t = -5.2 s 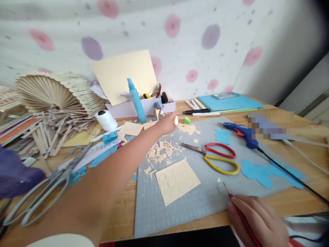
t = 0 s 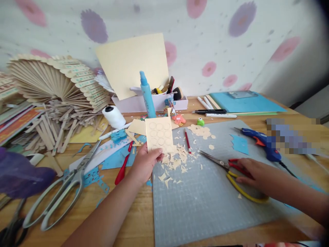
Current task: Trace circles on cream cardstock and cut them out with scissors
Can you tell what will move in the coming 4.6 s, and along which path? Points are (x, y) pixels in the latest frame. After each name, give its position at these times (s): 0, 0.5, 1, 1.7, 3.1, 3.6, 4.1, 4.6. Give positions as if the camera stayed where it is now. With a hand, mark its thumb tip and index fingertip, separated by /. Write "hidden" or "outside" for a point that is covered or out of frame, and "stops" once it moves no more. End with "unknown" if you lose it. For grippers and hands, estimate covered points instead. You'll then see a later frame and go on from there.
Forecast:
red and yellow handled scissors: (232, 172) (244, 168) (212, 155) (209, 168) (211, 168) (209, 167) (208, 168) (209, 174)
cream cardstock with traced circles: (159, 134) (161, 137) (154, 131) (171, 145) (172, 150) (171, 149) (172, 150) (176, 157)
left hand: (164, 150)/(159, 144) (163, 151)/(160, 146) (155, 147)/(152, 142) (168, 160)/(167, 153) (166, 164)/(167, 155) (166, 162)/(168, 150) (167, 164)/(168, 151) (170, 171)/(172, 164)
right hand: (236, 174)/(234, 169) (243, 176)/(236, 164) (213, 165)/(200, 147) (205, 174)/(200, 170) (208, 175)/(210, 174) (207, 170)/(210, 174) (208, 175)/(204, 169) (207, 183)/(204, 175)

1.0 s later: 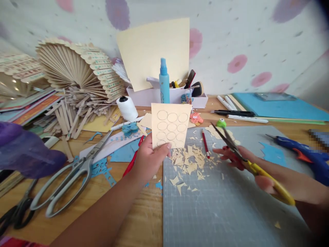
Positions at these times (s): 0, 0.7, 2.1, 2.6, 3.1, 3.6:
red and yellow handled scissors: (247, 165) (244, 181) (246, 181) (243, 179) (240, 180) (242, 189)
cream cardstock with traced circles: (171, 126) (190, 145) (190, 151) (189, 149) (190, 151) (196, 160)
left hand: (171, 145)/(168, 139) (185, 162)/(184, 154) (182, 167)/(184, 156) (183, 164)/(184, 150) (183, 166)/(185, 151) (188, 176)/(190, 168)
right hand: (245, 177)/(223, 152) (232, 187)/(224, 181) (236, 189)/(240, 188) (234, 182)/(239, 188) (234, 189)/(228, 180) (234, 199)/(229, 187)

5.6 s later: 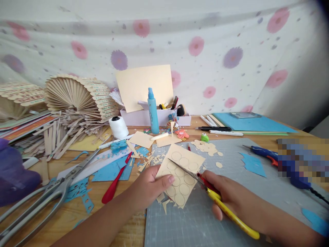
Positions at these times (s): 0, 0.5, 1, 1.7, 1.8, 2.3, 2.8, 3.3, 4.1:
red and yellow handled scissors: hidden (211, 191) (213, 197) (212, 193) (212, 191) (216, 182) (215, 188) (217, 191) (211, 188)
cream cardstock with traced circles: (180, 174) (179, 175) (178, 195) (178, 195) (178, 194) (169, 165) (166, 163) (166, 163) (162, 153)
left hand: (174, 178)/(180, 177) (174, 178)/(180, 174) (175, 188)/(181, 186) (175, 188)/(179, 188) (175, 188)/(179, 188) (162, 157)/(163, 158) (161, 156)/(161, 158) (159, 156)/(160, 159) (167, 164)/(170, 171)

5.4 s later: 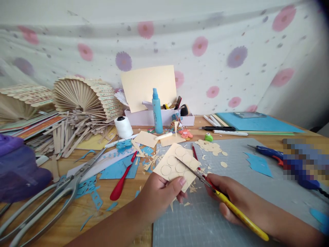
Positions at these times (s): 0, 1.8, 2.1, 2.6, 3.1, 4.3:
red and yellow handled scissors: (218, 194) (223, 186) (214, 200) (215, 198) (214, 200) (215, 201)
cream cardstock with traced circles: (177, 167) (164, 157) (154, 151) (157, 153) (159, 155) (168, 163)
left hand: (188, 180)/(186, 191) (178, 168)/(179, 176) (170, 162)/(169, 160) (174, 164)/(174, 166) (177, 169)/(177, 173) (184, 179)/(182, 186)
right hand: (213, 211)/(212, 201) (212, 192)/(210, 196) (210, 211)/(206, 205) (212, 209)/(207, 205) (211, 209)/(208, 207) (206, 213)/(213, 209)

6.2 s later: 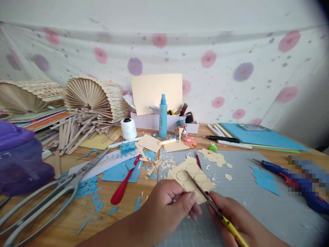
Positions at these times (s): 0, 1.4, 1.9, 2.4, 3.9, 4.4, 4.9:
red and yellow handled scissors: hidden (237, 213) (244, 184) (229, 200) (224, 207) (223, 206) (220, 206)
cream cardstock with traced circles: (190, 181) (205, 212) (177, 161) (180, 162) (185, 167) (185, 166) (180, 169)
left hand: (196, 196)/(200, 216) (202, 224)/(202, 242) (182, 177)/(179, 178) (178, 163)/(173, 163) (182, 173)/(175, 181) (181, 171)/(174, 179) (179, 170)/(175, 176)

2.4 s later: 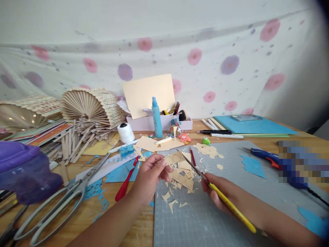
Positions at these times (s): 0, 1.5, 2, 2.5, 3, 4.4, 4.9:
red and yellow handled scissors: (213, 187) (204, 193) (204, 192) (206, 193) (207, 193) (205, 196) (206, 197)
cream cardstock with traced circles: (170, 160) (174, 164) (174, 163) (170, 166) (166, 167) (167, 161) (169, 165)
left hand: (168, 161)/(164, 162) (171, 169)/(167, 177) (170, 167)/(166, 174) (170, 167)/(167, 172) (170, 167)/(168, 170) (167, 163)/(164, 167) (171, 166)/(166, 166)
right hand: (206, 196)/(201, 196) (197, 200)/(202, 204) (196, 199)/(203, 206) (202, 203)/(205, 205) (197, 202)/(204, 207) (203, 209)/(193, 205) (202, 207)/(200, 205)

